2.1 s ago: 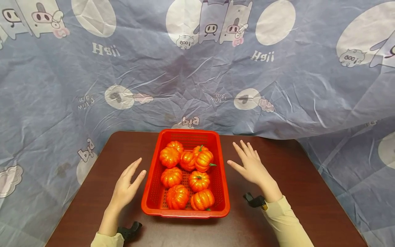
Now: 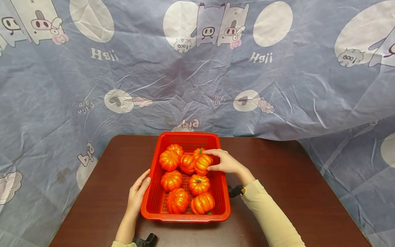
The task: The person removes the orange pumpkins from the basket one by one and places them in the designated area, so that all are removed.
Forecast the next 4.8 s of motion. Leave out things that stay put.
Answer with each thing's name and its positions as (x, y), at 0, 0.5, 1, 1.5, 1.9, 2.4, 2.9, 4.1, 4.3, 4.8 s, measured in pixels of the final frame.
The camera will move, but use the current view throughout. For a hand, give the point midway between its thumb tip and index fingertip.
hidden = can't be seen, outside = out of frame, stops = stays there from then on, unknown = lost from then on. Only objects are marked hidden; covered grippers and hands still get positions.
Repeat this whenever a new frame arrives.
small orange pumpkin: (204, 165) (205, 164) (211, 155) (225, 148) (232, 148) (236, 152) (236, 157) (235, 159) stops
right hand: (209, 161) (210, 161) (219, 148) (235, 141) (243, 142) (247, 147) (246, 152) stops

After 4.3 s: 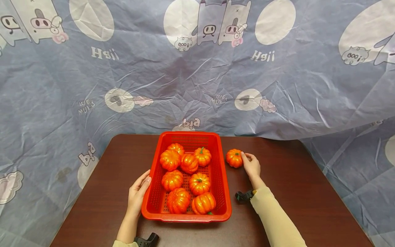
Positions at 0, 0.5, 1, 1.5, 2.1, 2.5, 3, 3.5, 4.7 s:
small orange pumpkin: (170, 160) (170, 160) (170, 160) (170, 160) (170, 160) (170, 160) (170, 160) (170, 159) (195, 137)
right hand: (249, 153) (249, 151) (247, 137) (225, 121) (190, 130) (180, 142) (172, 154) (172, 155) (202, 132)

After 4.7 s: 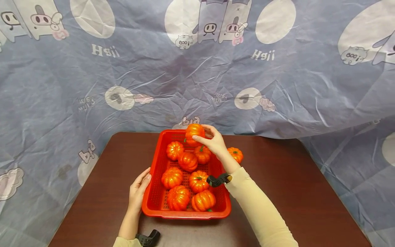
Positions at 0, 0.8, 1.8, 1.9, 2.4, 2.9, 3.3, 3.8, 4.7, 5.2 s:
small orange pumpkin: (195, 135) (236, 135) (257, 149) (257, 151) (256, 155) (255, 159) stops
right hand: (202, 131) (243, 131) (266, 147) (265, 148) (264, 155) (262, 158) (261, 159) (261, 159) (260, 145) (249, 132)

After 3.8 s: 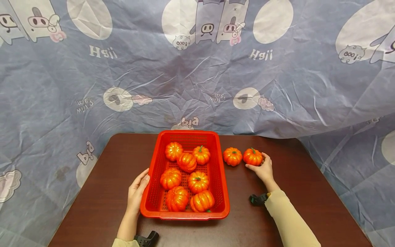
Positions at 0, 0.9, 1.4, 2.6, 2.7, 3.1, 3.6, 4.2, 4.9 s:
small orange pumpkin: (201, 155) (201, 155) (201, 155) (201, 155) (201, 155) (201, 155) (200, 155) (199, 150) (211, 143)
right hand: (260, 159) (259, 145) (247, 132) (204, 134) (203, 136) (202, 142) (203, 146) (204, 140) (220, 132)

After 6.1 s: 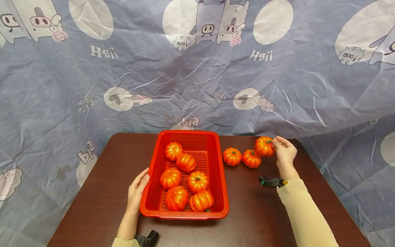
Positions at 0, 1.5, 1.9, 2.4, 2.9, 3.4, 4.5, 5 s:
small orange pumpkin: (265, 147) (270, 159) stops
right hand: (279, 139) (284, 151) (287, 149) (284, 135) (264, 124) (243, 121) (199, 141) (195, 150)

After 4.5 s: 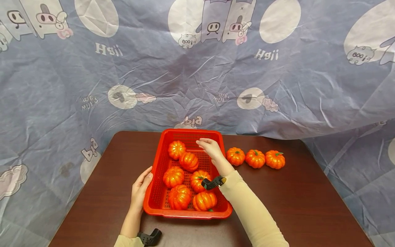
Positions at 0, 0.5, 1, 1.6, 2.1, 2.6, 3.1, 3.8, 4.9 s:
small orange pumpkin: (189, 161) (189, 161) (189, 162) (188, 163) (188, 158) (191, 147) (199, 137) (229, 137) (245, 163)
right hand: (203, 140) (198, 149) (199, 158) (195, 160) (196, 153) (200, 143) (210, 134) (241, 137) (254, 165)

